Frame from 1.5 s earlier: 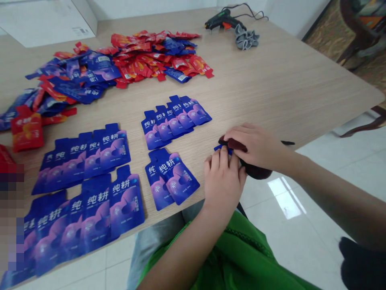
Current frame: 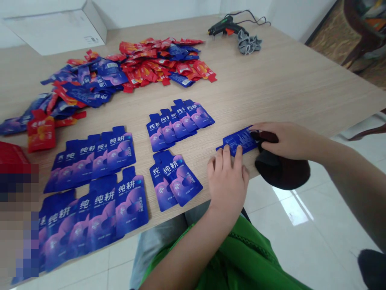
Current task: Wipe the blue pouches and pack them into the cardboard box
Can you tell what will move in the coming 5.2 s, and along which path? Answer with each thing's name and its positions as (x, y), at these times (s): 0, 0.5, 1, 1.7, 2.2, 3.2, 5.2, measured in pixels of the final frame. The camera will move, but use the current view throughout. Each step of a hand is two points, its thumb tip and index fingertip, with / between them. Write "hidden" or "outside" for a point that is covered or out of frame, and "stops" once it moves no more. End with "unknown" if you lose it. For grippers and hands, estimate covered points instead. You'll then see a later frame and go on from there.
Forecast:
dark brown cloth: (282, 165) (307, 169) (256, 151) (292, 150) (285, 223) (242, 192) hidden
blue pouch: (239, 142) (239, 144) (235, 151) (243, 142) (217, 163) (193, 173) (195, 175)
left hand: (242, 165)/(240, 146) (248, 168)/(248, 150) (246, 175)/(246, 163) (247, 158)/(244, 153) (216, 175)/(215, 183) (185, 198)/(192, 179) (74, 57)/(75, 64)
right hand: (262, 141)/(249, 131) (276, 140)/(262, 138) (234, 130)/(228, 133) (272, 125)/(257, 112) (247, 162)/(228, 160) (199, 168)/(209, 169) unknown

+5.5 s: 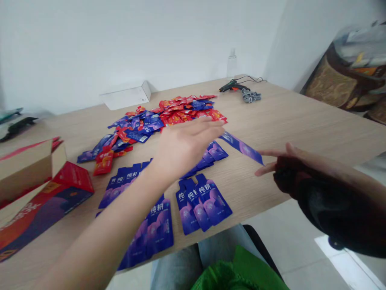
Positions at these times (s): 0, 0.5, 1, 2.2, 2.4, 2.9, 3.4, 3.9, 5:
dark brown cloth: hidden (335, 237) (331, 211) (275, 169) (267, 180) (277, 180) (306, 212) (303, 208) (307, 192)
blue pouch: (242, 147) (262, 175) (253, 182) (253, 181) (251, 184) (251, 181) (252, 180) (251, 179) (259, 178)
left hand: (214, 138)/(225, 136) (236, 157)/(249, 142) (265, 208)/(261, 188) (268, 209)/(264, 189) (269, 209)/(263, 190) (271, 210)/(264, 189) (266, 208)/(257, 188) (270, 211)/(260, 185) (256, 197)/(250, 181)

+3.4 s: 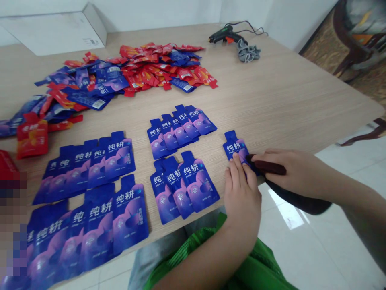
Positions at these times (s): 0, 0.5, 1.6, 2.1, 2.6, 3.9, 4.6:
dark brown cloth: (293, 187) (289, 182) (294, 166) (285, 174) (282, 173) (325, 189) (343, 189)
blue pouch: (239, 155) (238, 154) (248, 154) (247, 150) (246, 150) (258, 159) (250, 157)
left hand: (250, 183)/(244, 163) (253, 185)/(247, 160) (243, 173)/(237, 156) (246, 178)/(241, 162) (247, 178)/(241, 164) (251, 184)/(251, 174) (239, 135)/(237, 134)
right hand: (262, 170)/(251, 164) (264, 166)/(253, 161) (275, 149)/(263, 141) (265, 157)/(253, 150) (263, 163)/(251, 158) (300, 172)/(279, 154) (314, 172)/(301, 154)

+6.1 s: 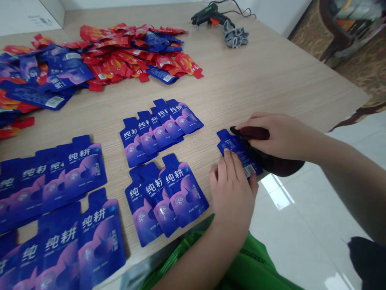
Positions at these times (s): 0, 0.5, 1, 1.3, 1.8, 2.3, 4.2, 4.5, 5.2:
dark brown cloth: (274, 156) (300, 188) (276, 176) (263, 170) (281, 183) (283, 181) (186, 55) (192, 50) (192, 50)
blue pouch: (239, 155) (238, 155) (238, 153) (233, 157) (239, 157) (242, 158) hidden (253, 156) (214, 173)
left hand: (251, 172)/(235, 154) (253, 172)/(235, 153) (245, 170)/(228, 148) (247, 169)/(221, 147) (252, 167)/(222, 150) (252, 172)/(231, 151) unknown
right hand: (249, 139)/(236, 135) (270, 168)/(253, 163) unknown

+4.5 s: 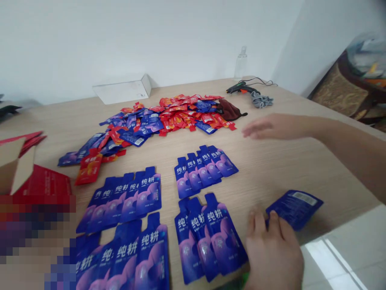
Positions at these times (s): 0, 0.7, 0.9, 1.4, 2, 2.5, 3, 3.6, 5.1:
blue pouch: (224, 236) (224, 236) (227, 223) (230, 216) (233, 237) stops
blue pouch: (295, 209) (254, 221) (250, 220) (248, 219) (236, 219) stops
bunch of blue pouches: (122, 199) (122, 199) (122, 199) (122, 199) (122, 199) (122, 203) (122, 199) (121, 198) (105, 198)
left hand: (282, 225)/(281, 223) (230, 261)/(231, 239) (233, 256)/(234, 238) (243, 249)/(241, 229) outside (98, 206)/(99, 208) (101, 207)/(107, 203) (101, 212)/(106, 198) (107, 203)/(105, 193)

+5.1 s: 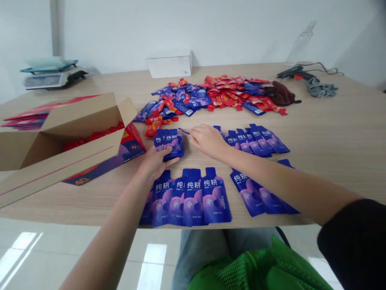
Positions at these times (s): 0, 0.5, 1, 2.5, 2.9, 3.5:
bunch of blue pouches: (172, 144) (173, 139) (173, 140) (201, 117) (199, 114) (187, 137)
left hand: (173, 149)/(171, 141) (174, 144)/(171, 137) (177, 145)/(171, 138) (194, 138)/(201, 127) unknown
right hand: (191, 138)/(187, 137) (189, 137)/(191, 137) (209, 137)/(206, 134) (193, 121)/(192, 121) (192, 119)/(191, 115) (183, 150)/(190, 126)

